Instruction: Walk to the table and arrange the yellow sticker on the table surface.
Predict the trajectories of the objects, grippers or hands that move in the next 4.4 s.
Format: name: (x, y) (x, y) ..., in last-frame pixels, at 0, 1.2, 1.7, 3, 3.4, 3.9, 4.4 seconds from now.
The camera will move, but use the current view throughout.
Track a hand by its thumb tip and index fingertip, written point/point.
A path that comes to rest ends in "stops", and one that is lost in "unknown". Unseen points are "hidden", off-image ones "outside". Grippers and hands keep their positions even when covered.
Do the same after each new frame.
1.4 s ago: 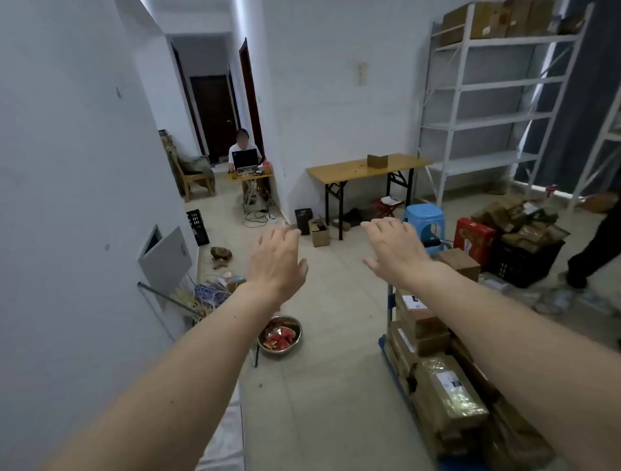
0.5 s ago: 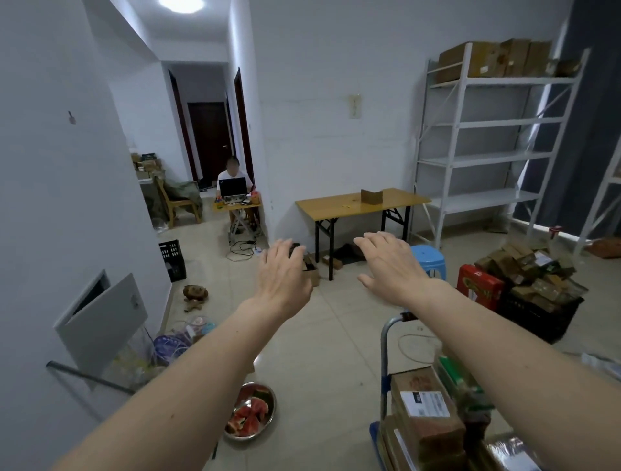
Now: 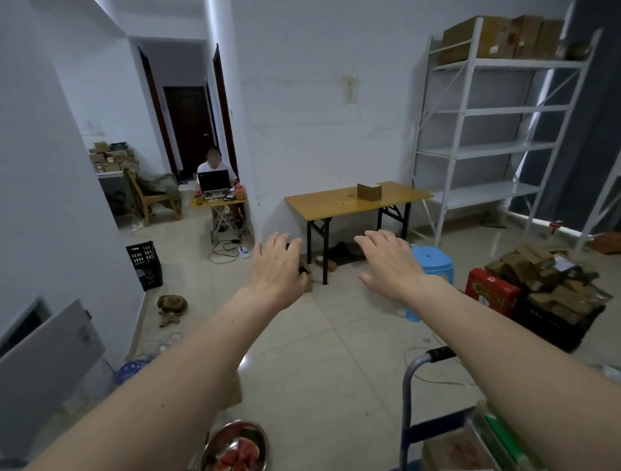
left hand: (303, 269)/(299, 238) (325, 180)/(323, 170) (330, 167)/(328, 159) (360, 154)/(358, 149) (358, 157)/(355, 152) (363, 165)/(360, 165) (357, 182)/(354, 181)
right hand: (357, 272)/(357, 235) (346, 185)/(347, 170) (348, 167)/(348, 155) (370, 156)/(369, 148) (371, 157)/(369, 150) (371, 166)/(366, 162) (367, 179)/(363, 175)

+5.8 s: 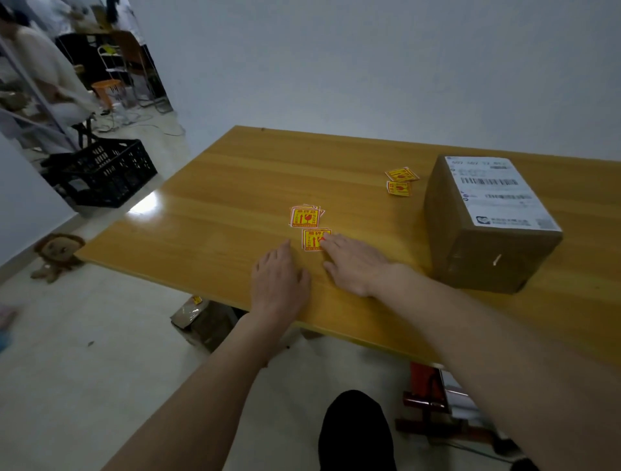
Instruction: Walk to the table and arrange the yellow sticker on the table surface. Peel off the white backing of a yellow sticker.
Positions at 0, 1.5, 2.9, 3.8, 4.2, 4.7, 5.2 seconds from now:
yellow fragile sticker: (316, 239) (395, 323) (435, 317) (434, 311) (438, 308) (438, 311) (432, 303)
left hand: (304, 266)/(285, 237) (405, 341)/(403, 338) (437, 315)/(460, 317) (440, 316)/(449, 319) (442, 316)/(460, 320) (441, 318)/(454, 318) (435, 321)/(458, 321)
right hand: (323, 260)/(320, 235) (409, 333)/(412, 343) (446, 317)/(452, 332) (447, 309)/(443, 328) (447, 316)/(446, 331) (451, 308)/(446, 332) (442, 315)/(433, 328)

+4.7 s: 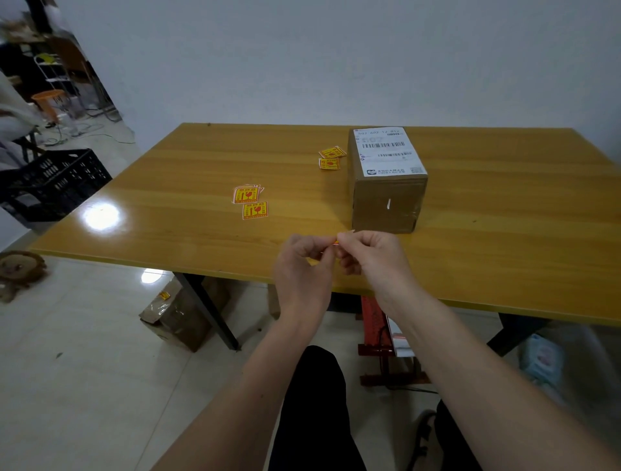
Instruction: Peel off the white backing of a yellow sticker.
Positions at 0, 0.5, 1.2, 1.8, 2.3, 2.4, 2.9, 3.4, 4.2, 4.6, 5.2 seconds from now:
right hand: (339, 234)/(333, 251) (336, 242)/(331, 254) (334, 237)/(333, 241) (331, 234)/(336, 240) (334, 236)/(333, 241) (334, 235)/(334, 244) (340, 235)/(333, 246) (340, 238)/(330, 247) (335, 237)/(329, 248) (336, 243)/(337, 252) (338, 249)/(340, 254)

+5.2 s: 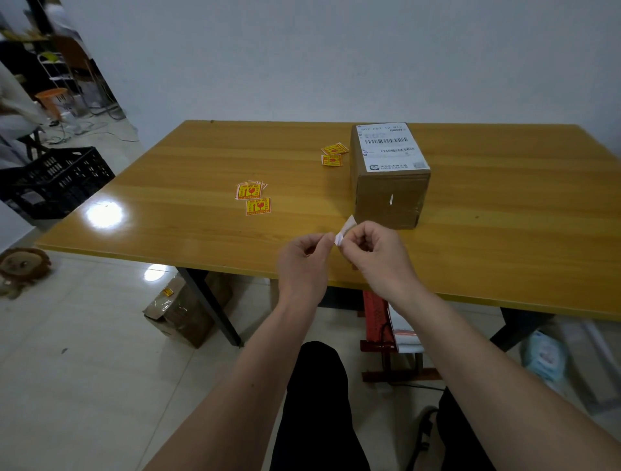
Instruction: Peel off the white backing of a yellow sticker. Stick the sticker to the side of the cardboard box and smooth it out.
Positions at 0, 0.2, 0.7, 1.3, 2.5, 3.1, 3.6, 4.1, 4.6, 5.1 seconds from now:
yellow fragile sticker: (344, 230) (341, 231) (338, 231) (334, 234) (348, 231) (377, 232) (381, 227) (377, 224) (375, 237) (366, 229)
white sticker backing paper: (345, 231) (343, 231) (342, 233) (343, 236) (383, 234) (417, 256) hidden hidden hidden hidden
left hand: (330, 231)/(337, 235) (326, 231)/(334, 235) (318, 229)/(325, 232) (314, 230)/(321, 234) (325, 230)/(330, 230) (351, 226)/(361, 233) (352, 222)/(349, 235) (391, 225)/(385, 228) (365, 237)/(368, 236) (350, 230)/(358, 228)
right hand: (341, 244)/(343, 249) (341, 244)/(345, 249) (343, 245)/(344, 248) (352, 243)/(351, 247) (405, 240)/(402, 244) (427, 230)/(424, 236) (392, 229)/(398, 235) (382, 234)/(396, 243) (367, 260)/(386, 245) (386, 231)/(385, 235)

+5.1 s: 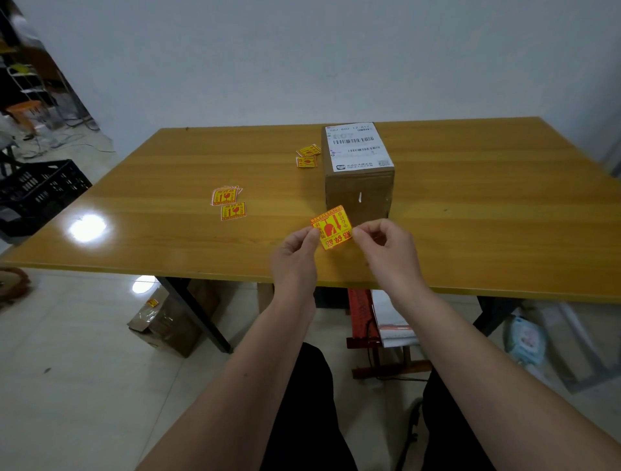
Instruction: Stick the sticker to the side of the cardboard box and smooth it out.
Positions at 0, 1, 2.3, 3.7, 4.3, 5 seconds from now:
yellow fragile sticker: (332, 227) (348, 239) (369, 204) (352, 192) stops
left hand: (317, 229)/(324, 227) (348, 240)/(346, 230) (317, 203)/(320, 183) (338, 181)/(339, 164) stops
right hand: (352, 228)/(352, 232) (360, 234)/(359, 233) (378, 196)/(380, 198) (359, 186)/(360, 187) (371, 183)/(357, 188) (357, 176)/(367, 155)

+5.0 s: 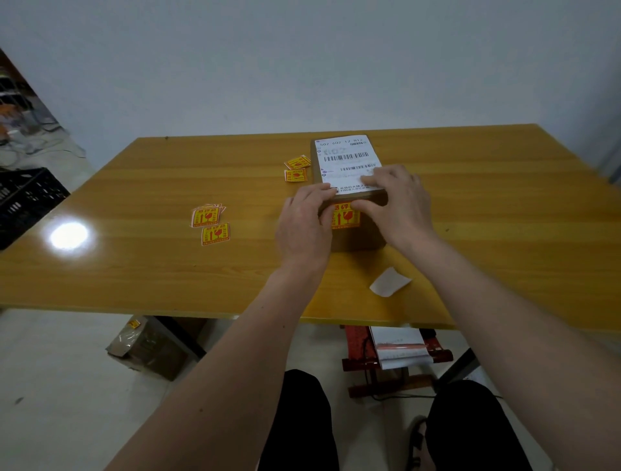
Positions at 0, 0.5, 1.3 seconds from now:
left hand: (330, 205)/(332, 187) (343, 225)/(334, 193) (329, 225)/(333, 190)
right hand: (352, 199)/(362, 175) (352, 219)/(365, 180) (364, 219)/(367, 181)

